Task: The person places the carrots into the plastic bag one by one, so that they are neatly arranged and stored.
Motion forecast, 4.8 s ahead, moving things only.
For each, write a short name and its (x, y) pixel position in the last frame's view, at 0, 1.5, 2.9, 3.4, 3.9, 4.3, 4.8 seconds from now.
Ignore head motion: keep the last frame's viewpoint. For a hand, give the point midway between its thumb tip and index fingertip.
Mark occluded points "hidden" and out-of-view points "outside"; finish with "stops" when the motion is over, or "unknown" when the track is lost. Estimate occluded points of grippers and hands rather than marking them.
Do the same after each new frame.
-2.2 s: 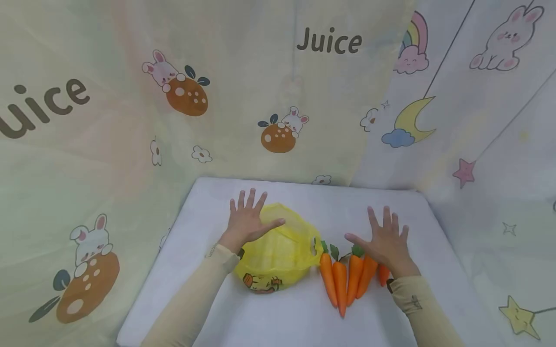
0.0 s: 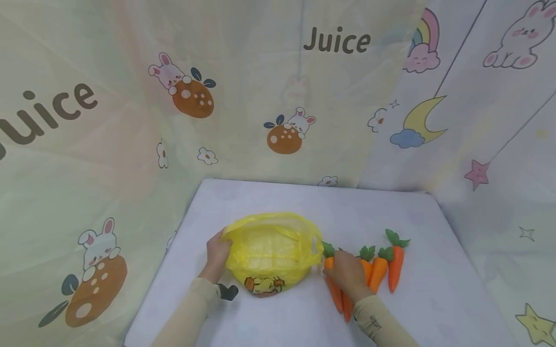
orange toy carrot: (333, 280) (321, 247) (266, 247) (262, 250) (262, 250) (260, 249) (257, 251)
left hand: (228, 237) (231, 237) (235, 235) (237, 235) stops
right hand: (332, 271) (325, 232) (272, 238) (266, 242) (267, 240) (268, 240) (272, 238)

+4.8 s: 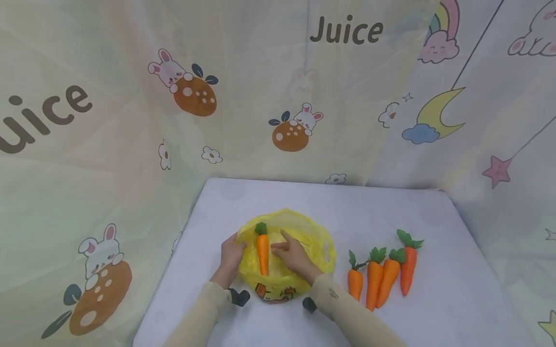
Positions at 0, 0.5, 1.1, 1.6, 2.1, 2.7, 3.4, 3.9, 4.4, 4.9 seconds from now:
orange toy carrot: (354, 287) (354, 287) (354, 287) (354, 287) (353, 301) (358, 293) (314, 283) (284, 258) (281, 249) (281, 252)
right hand: (279, 240) (323, 228) (359, 264) (357, 285) (353, 293) (355, 277) (309, 265) (282, 243) (284, 237) (284, 244)

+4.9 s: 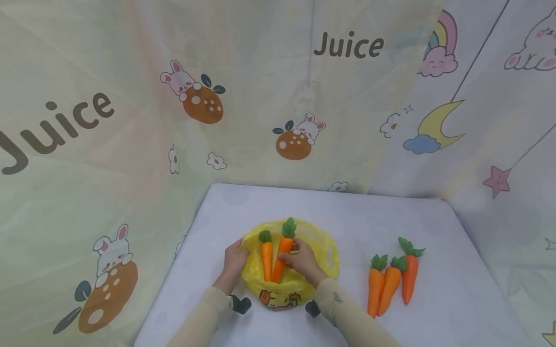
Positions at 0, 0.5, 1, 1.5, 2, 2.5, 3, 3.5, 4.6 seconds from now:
orange toy carrot: (375, 290) (375, 290) (375, 290) (375, 290) (375, 290) (375, 290) (375, 290) (375, 290) (366, 307)
right hand: (285, 249) (285, 250) (285, 251) (282, 257) (292, 246) (331, 229) (368, 248) (375, 270) (369, 288)

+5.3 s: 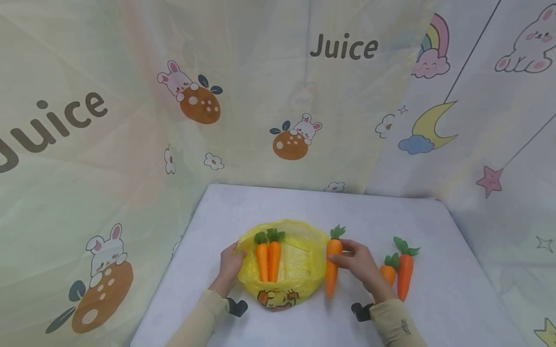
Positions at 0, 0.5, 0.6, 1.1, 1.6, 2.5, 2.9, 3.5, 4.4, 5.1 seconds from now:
orange toy carrot: (333, 265) (298, 262) (294, 260) (289, 245) (288, 250) (288, 256) stops
right hand: (335, 250) (299, 247) (295, 245) (295, 232) (295, 239) (293, 251) (292, 251) (291, 252) (362, 234) (388, 269)

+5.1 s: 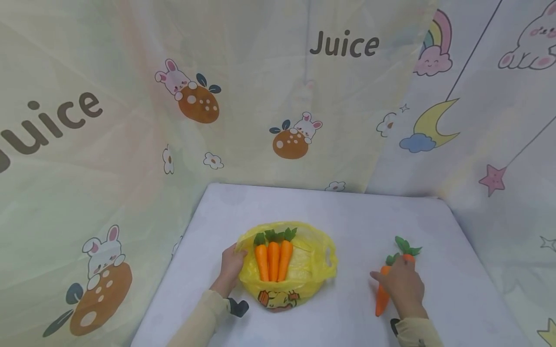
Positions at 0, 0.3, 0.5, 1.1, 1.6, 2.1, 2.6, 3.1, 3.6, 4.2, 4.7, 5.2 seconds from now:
orange toy carrot: (382, 292) (382, 292) (384, 291) (367, 292) (344, 275) (322, 265) (307, 246) (303, 252) (300, 256) stops
right hand: (390, 270) (388, 282) (388, 285) (370, 278) (344, 259) (322, 249) (310, 233) (305, 242) (301, 251) (301, 252) (298, 257) (308, 249)

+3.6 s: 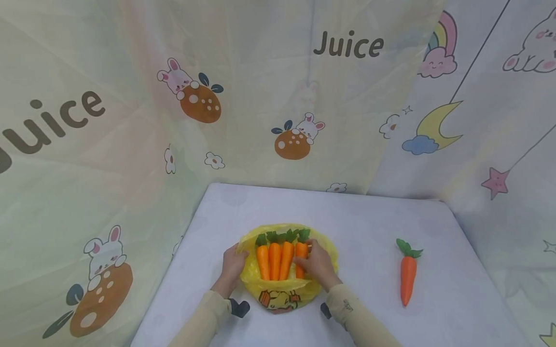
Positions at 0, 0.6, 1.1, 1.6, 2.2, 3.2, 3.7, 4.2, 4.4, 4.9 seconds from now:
red-orange toy carrot: (407, 278) (407, 278) (407, 278) (407, 278) (407, 278) (407, 278) (400, 282) (367, 265) (356, 258) (319, 243)
right hand: (302, 253) (302, 253) (300, 259) (310, 250) (370, 234) (410, 273) (404, 273) (367, 252) (355, 243) (322, 229)

